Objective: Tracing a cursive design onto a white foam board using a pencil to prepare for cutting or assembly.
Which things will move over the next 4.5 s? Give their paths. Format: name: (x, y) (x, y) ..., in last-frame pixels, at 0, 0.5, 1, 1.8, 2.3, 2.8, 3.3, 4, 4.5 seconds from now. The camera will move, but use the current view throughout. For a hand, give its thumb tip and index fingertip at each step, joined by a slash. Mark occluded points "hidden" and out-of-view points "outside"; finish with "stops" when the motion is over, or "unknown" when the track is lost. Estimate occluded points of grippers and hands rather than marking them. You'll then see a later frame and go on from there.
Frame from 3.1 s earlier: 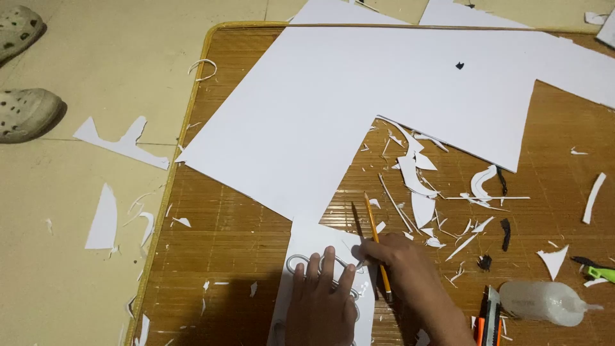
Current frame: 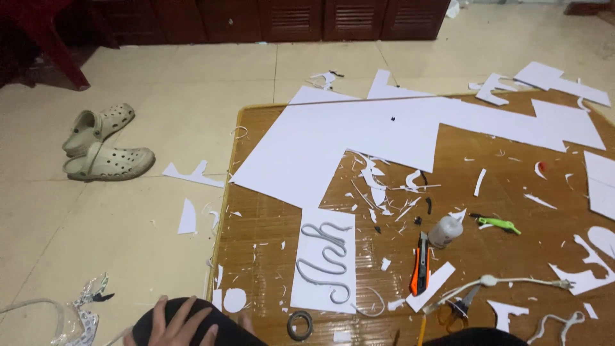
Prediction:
yellow pencil: hidden outside (386, 335) (371, 324) (388, 316) (413, 296) (408, 292) (374, 309) (378, 313)
small white foam board with grey cursive lettering: (325, 260) (325, 260) (325, 260) (335, 269) (317, 280) (337, 297) (332, 293) (337, 274) (337, 273)
left hand: (214, 334)/(208, 313) (219, 317)/(220, 304) (311, 309)/(311, 275) (321, 314)/(318, 266) (359, 308)/(322, 285) (334, 290)/(326, 259) (346, 303)/(326, 260) (305, 270)/(301, 235) (304, 272)/(299, 238)

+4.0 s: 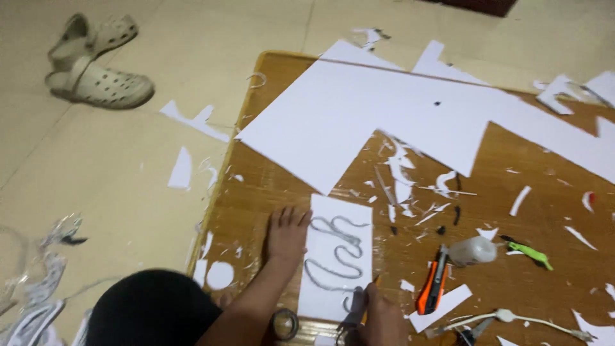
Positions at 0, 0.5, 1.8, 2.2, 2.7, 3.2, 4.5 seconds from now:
yellow pencil: (370, 304) (373, 307) (353, 287) (356, 290) (352, 296) (350, 287) (347, 284)
small white foam board with grey cursive lettering: (337, 258) (337, 257) (345, 238) stops
left hand: (304, 247)/(307, 209) (303, 248)/(305, 212) (323, 237)/(309, 211) (312, 258)/(301, 215) (313, 260)/(301, 216) (311, 258)/(299, 214) (309, 256)/(298, 214)
right hand: (362, 321)/(366, 301) (366, 305)/(373, 304) (344, 280)/(348, 285) (355, 296)/(345, 288) (351, 296)/(352, 294) (344, 278)/(344, 281) (342, 272)/(345, 278)

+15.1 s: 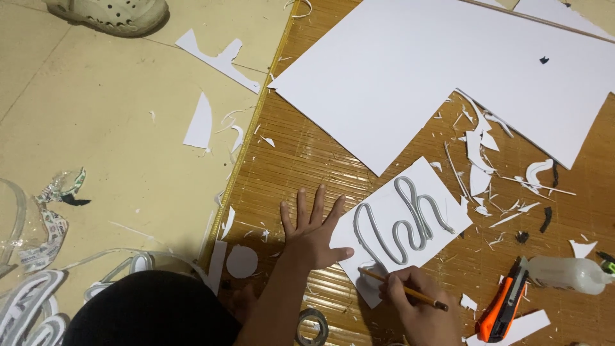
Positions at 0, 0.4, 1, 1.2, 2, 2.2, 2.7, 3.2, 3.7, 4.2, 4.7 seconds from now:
yellow pencil: (403, 289) (402, 289) (405, 285) (406, 285) (407, 280) (408, 277) (406, 277) (429, 255) (409, 264) (404, 275) (394, 268)
small white foam board with grey cursive lettering: (399, 231) (399, 231) (399, 231) (399, 231) (399, 231) (399, 231) (399, 231) (399, 231) (404, 247) (404, 268) (404, 266)
left hand: (349, 254)/(338, 198) (349, 254)/(338, 198) (350, 252)/(338, 198) (350, 252)/(338, 197) (348, 252)/(337, 196) (350, 252)/(337, 197) (350, 250)/(338, 195) (349, 252)/(342, 196) (344, 252)/(348, 207) (352, 231)/(328, 183) (343, 245)/(331, 184)
right hand: (392, 281)/(389, 290) (391, 281)/(387, 288) (393, 281)/(388, 288) (393, 282)/(391, 291) (395, 279)/(394, 290) (397, 275)/(393, 283) (394, 275)/(392, 285) (405, 268)/(412, 251) (393, 274)/(393, 280) (382, 282)/(386, 280) (381, 274)/(380, 267)

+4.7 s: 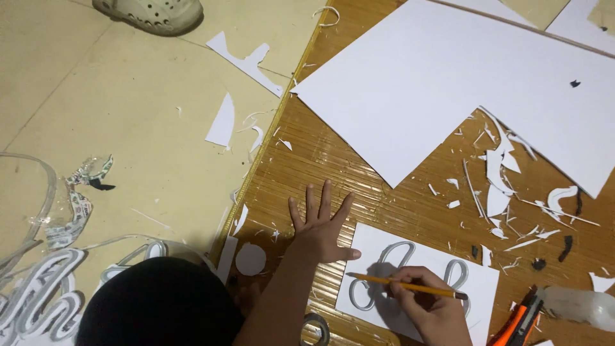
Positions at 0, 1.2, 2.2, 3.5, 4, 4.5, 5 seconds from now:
yellow pencil: (407, 285) (395, 293) (395, 292) (392, 300) (392, 299) (390, 298) (387, 294)
right hand: (393, 290)/(392, 283) (378, 303)/(378, 296) (380, 300)/(380, 292) (377, 307)/(378, 298) (378, 308)/(377, 298) (376, 307)/(375, 299) (374, 305)/(372, 295)

